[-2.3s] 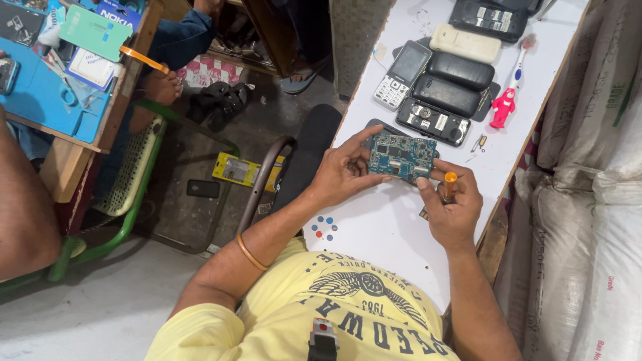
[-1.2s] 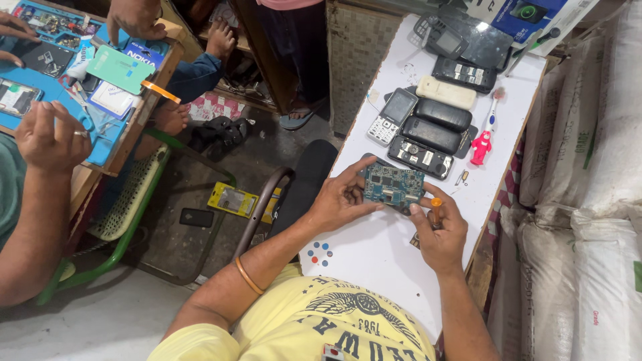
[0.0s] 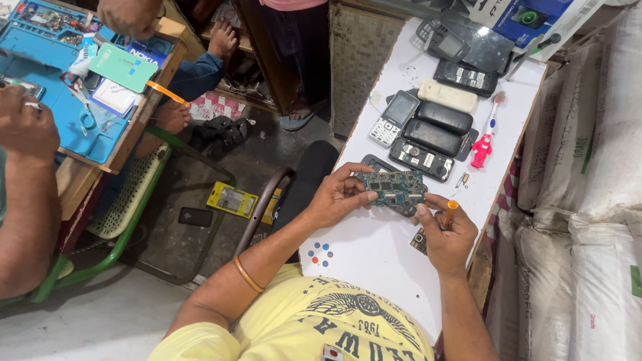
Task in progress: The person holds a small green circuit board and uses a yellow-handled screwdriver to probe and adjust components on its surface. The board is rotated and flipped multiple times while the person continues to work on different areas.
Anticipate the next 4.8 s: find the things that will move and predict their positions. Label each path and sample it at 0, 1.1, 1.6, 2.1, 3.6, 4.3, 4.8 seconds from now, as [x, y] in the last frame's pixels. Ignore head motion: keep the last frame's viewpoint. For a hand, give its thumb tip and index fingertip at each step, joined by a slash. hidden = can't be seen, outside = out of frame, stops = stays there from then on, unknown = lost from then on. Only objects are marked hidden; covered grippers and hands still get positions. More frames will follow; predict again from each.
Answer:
yellow-orange handled screwdriver: [450, 210] [444, 215] [440, 219] [438, 222] [437, 213] stops
left hand: [372, 196]/[373, 173] [373, 196]/[376, 169] [379, 209]/[376, 163] [379, 211]/[378, 166] [379, 215]/[378, 169] stops

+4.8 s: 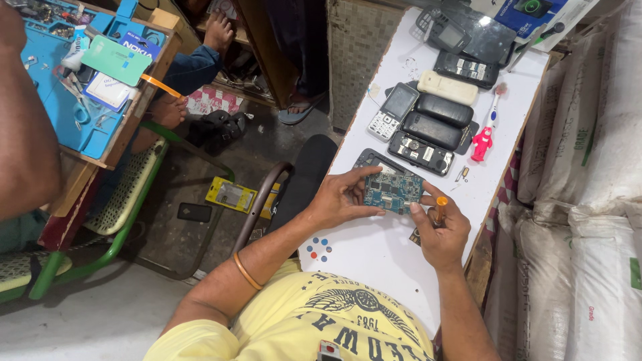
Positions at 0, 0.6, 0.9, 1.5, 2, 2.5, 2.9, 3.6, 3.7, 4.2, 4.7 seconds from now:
small green circuit board: [393, 190] [393, 187] [393, 188] [395, 193] [394, 191] [395, 196] [397, 199] [398, 205] [399, 206] [392, 195] [396, 195]
yellow-orange handled screwdriver: [440, 207] [438, 207] [439, 207] [444, 205] [439, 207] [429, 205] [430, 207] [449, 211] [448, 213] [438, 213] [456, 211]
left hand: [380, 215]/[382, 168] [381, 210]/[379, 163] [380, 210]/[380, 160] [382, 221]/[380, 174] [383, 221]/[375, 176] [381, 229]/[377, 185] [381, 229]/[379, 187] [381, 233]/[382, 196] [380, 234]/[383, 199] [365, 192]/[377, 210] [378, 196]/[382, 196]

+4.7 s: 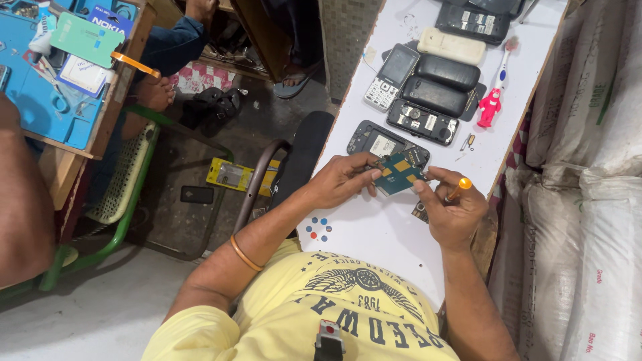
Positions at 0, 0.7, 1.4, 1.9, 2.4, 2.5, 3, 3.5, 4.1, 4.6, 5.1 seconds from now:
small green circuit board: [397, 172] [395, 173] [396, 174] [394, 180] stops
yellow-orange handled screwdriver: [461, 187] [444, 196] [431, 188] [423, 185] [430, 184] [432, 187] [428, 185] [448, 187] [449, 188] [442, 189] [436, 188]
left hand: [379, 174]/[383, 173] [375, 175]/[378, 177] [376, 177]/[380, 178] [378, 181]/[378, 184] stops
right hand: [419, 184]/[433, 172] [417, 180]/[425, 176] [418, 178]/[421, 166] [418, 183]/[416, 163] [417, 180]/[421, 164] [416, 180]/[421, 172] [413, 181]/[417, 174] [422, 181]/[428, 171] [419, 182]/[425, 175] [418, 181]/[421, 174] [417, 181]/[419, 169]

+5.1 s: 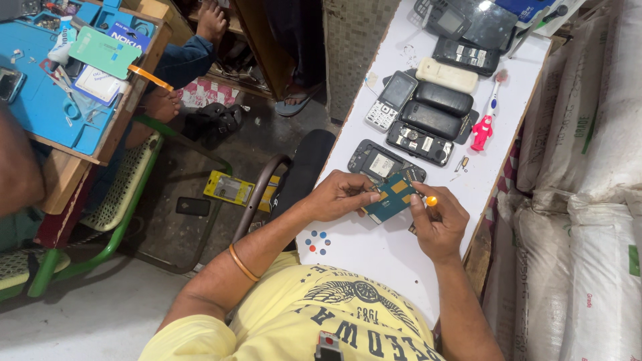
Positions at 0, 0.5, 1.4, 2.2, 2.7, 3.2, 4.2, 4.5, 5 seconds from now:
small green circuit board: [390, 197] [390, 197] [388, 205] [386, 210] [387, 206] [387, 204] [385, 206] stops
yellow-orange handled screwdriver: [431, 204] [428, 202] [424, 201] [417, 206] [430, 204] [433, 204] [420, 205] stops
left hand: [376, 196]/[376, 202] [376, 197]/[377, 203] [377, 203]/[373, 209] [380, 209]/[368, 210] [379, 206]/[366, 210] [379, 203]/[368, 209] [380, 206]/[367, 211] [380, 208]/[365, 210] [380, 211]/[390, 174]
right hand: [414, 197]/[416, 185] [412, 197]/[413, 186] [408, 199]/[410, 186] [402, 203]/[405, 185] [407, 201]/[413, 193] [409, 200]/[417, 192] [405, 201]/[406, 189] [408, 199]/[410, 190] [403, 202]/[403, 191]

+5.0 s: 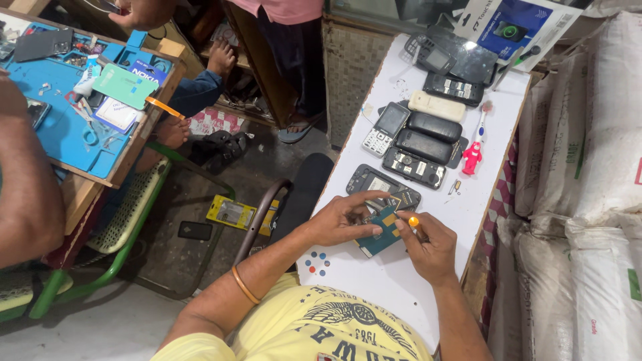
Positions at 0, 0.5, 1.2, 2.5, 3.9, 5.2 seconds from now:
yellow-orange handled screwdriver: [415, 225] [410, 222] [403, 222] stops
left hand: [377, 232]/[386, 196] [377, 224]/[385, 209] stops
right hand: [399, 224]/[399, 213] [392, 228]/[396, 213] [383, 239]/[391, 212] stops

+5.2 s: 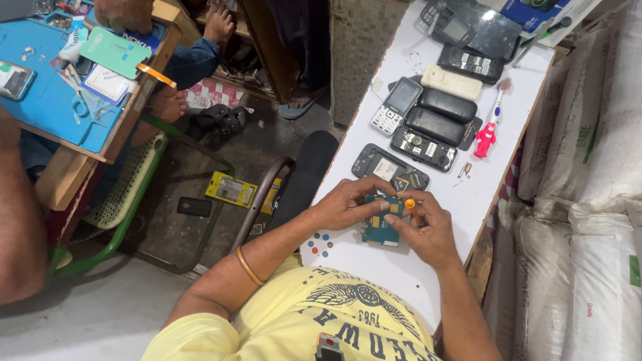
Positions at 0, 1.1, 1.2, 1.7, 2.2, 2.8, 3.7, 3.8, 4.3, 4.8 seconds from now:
small green circuit board: [383, 220] [382, 223] [380, 223] [392, 210] [393, 211] [395, 215] stops
yellow-orange handled screwdriver: [411, 207] [405, 208] [403, 209] [423, 201] [430, 199] [422, 201] [419, 200] [417, 200] [415, 200] [428, 199]
left hand: [385, 207]/[392, 195] [383, 206]/[387, 199] [383, 208]/[387, 200] [387, 223]/[393, 181] [383, 248]/[396, 179] [383, 247]/[397, 182] [381, 247]/[392, 187] [380, 248]/[392, 188] [384, 248]/[401, 185] [384, 246]/[400, 188]
right hand: [390, 220]/[400, 196] [388, 222]/[396, 199] [387, 222]/[395, 200] [399, 211]/[411, 190] [404, 210]/[414, 188] [400, 212]/[408, 190] [396, 213]/[403, 193] [394, 215]/[402, 194] [394, 213]/[408, 191] [405, 208]/[413, 193]

